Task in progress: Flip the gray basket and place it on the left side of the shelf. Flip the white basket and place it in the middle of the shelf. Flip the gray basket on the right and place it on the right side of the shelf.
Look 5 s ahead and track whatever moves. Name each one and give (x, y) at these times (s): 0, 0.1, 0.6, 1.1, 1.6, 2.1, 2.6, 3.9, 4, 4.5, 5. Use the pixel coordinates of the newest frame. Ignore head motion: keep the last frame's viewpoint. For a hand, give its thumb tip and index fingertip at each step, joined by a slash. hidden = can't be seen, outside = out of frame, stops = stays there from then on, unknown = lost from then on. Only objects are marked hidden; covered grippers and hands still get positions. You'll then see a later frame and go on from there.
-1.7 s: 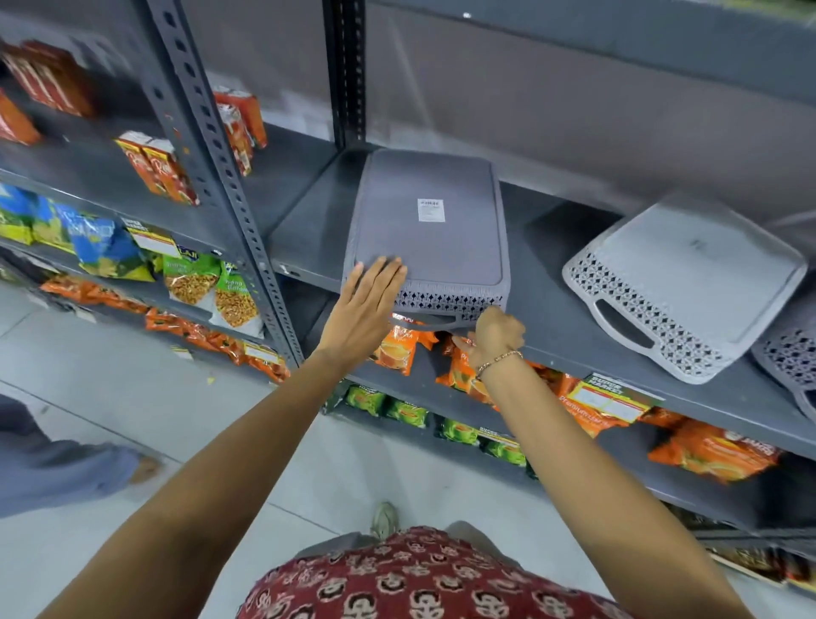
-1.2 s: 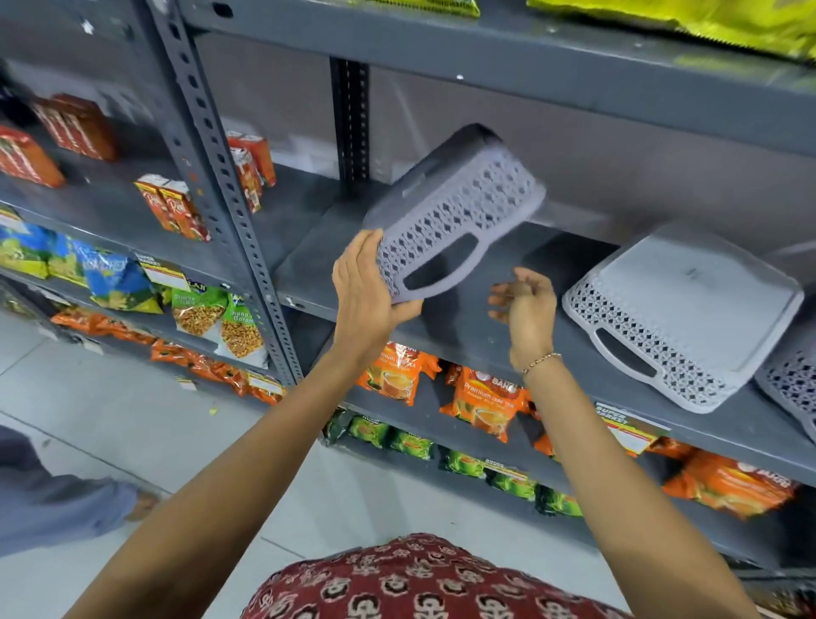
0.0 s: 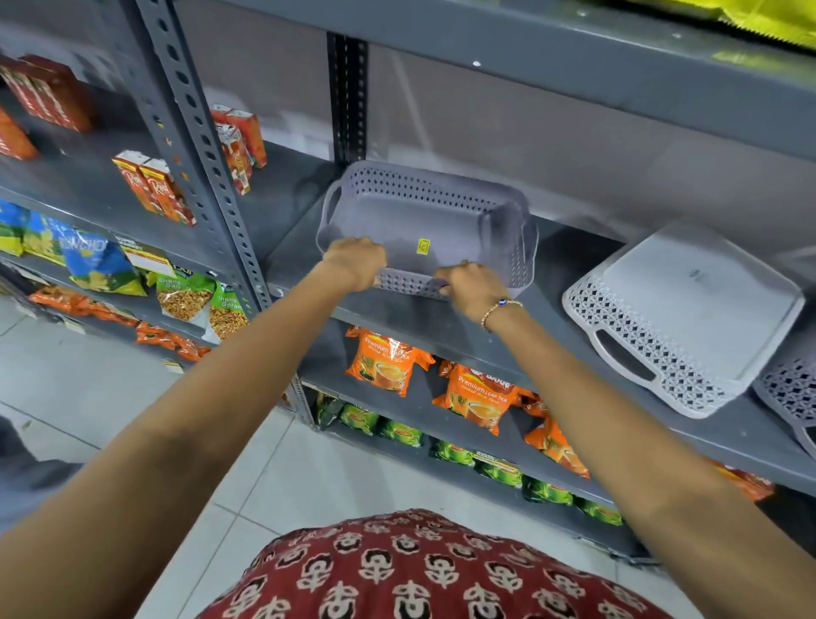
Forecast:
gray plastic basket: (427, 230) (426, 233) (397, 233) stops
white plastic basket: (682, 316) (682, 316) (682, 316) (675, 310) (733, 265) (646, 303) (655, 297) (636, 304) stops
gray plastic basket: (791, 383) (791, 383) (791, 383) (791, 383) (791, 383) (791, 383) (791, 383) (791, 383) (779, 363) (775, 347) (794, 335)
left hand: (370, 277)/(370, 273) (362, 279)/(359, 279) (518, 295)/(526, 256) (639, 406)/(684, 336) (709, 319)/(663, 261) (619, 289)/(571, 295) (670, 376)/(675, 360) outside outside outside outside
right hand: (449, 287)/(443, 284) (445, 297)/(433, 289) (595, 279)/(583, 279) (734, 426)/(706, 412) outside/(812, 327) (740, 376)/(707, 353) (734, 366)/(724, 361) outside outside outside outside

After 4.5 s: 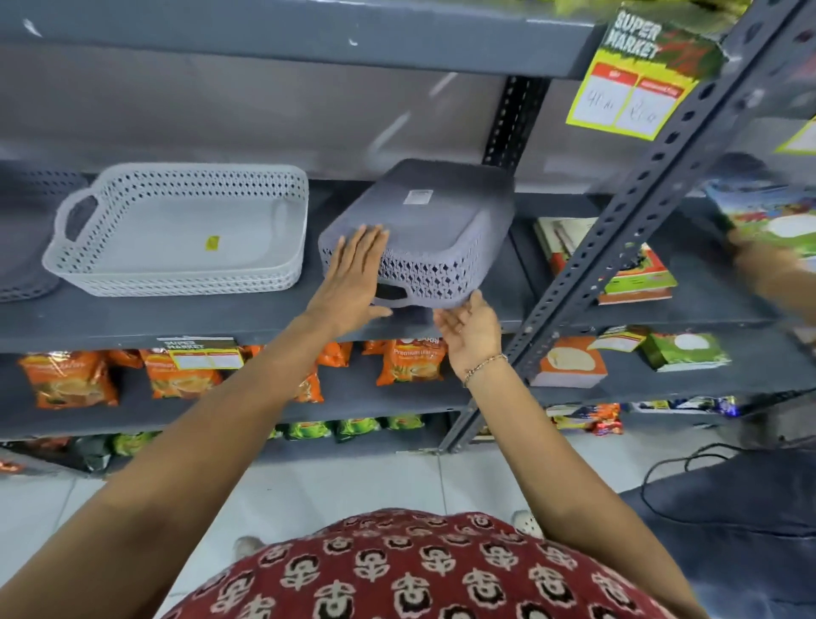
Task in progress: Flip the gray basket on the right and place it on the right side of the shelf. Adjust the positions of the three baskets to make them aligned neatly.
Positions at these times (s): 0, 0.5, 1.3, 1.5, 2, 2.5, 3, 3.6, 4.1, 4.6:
gray plastic basket: (28, 232) (28, 232) (28, 232) (28, 232) (28, 232) (28, 232) (28, 232) (28, 232) (28, 232) outside
left hand: (397, 309)/(381, 229) (371, 210)/(368, 223) (412, 290)/(423, 284) (378, 290)/(393, 276) (264, 302)/(265, 248) (244, 302)/(261, 291) (251, 297)/(269, 282) (254, 284)/(251, 262) (18, 244)/(28, 235) outside
right hand: (473, 286)/(455, 288) (492, 286)/(467, 267) (474, 284)/(472, 280) (444, 289)/(444, 284) (407, 295)/(400, 279) (408, 294)/(398, 284) (406, 291)/(397, 282) (356, 257)/(374, 270) (132, 253)/(141, 259) (102, 302)/(113, 287)

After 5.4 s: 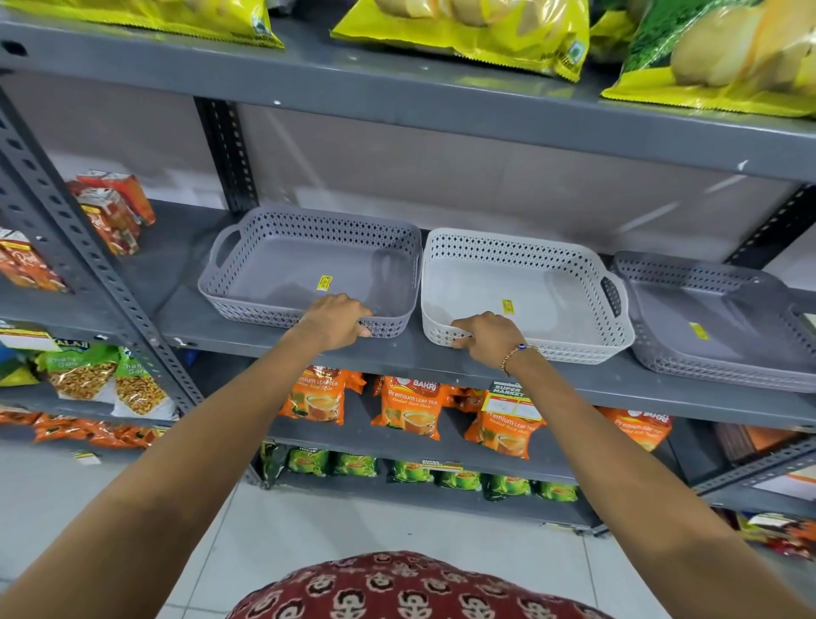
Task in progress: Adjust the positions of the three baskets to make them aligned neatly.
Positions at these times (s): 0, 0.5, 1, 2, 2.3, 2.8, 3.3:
left hand: (367, 330)/(369, 314) (379, 340)/(372, 313) (526, 333)/(527, 310) (569, 350)/(573, 341) (567, 350)/(573, 341) (568, 351)/(570, 343) (601, 358)/(577, 340)
right hand: (460, 342)/(451, 324) (449, 337)/(449, 327) (613, 309)/(608, 313) (703, 368)/(679, 358) (704, 368)/(678, 360) (705, 369)/(682, 365) (696, 378)/(684, 367)

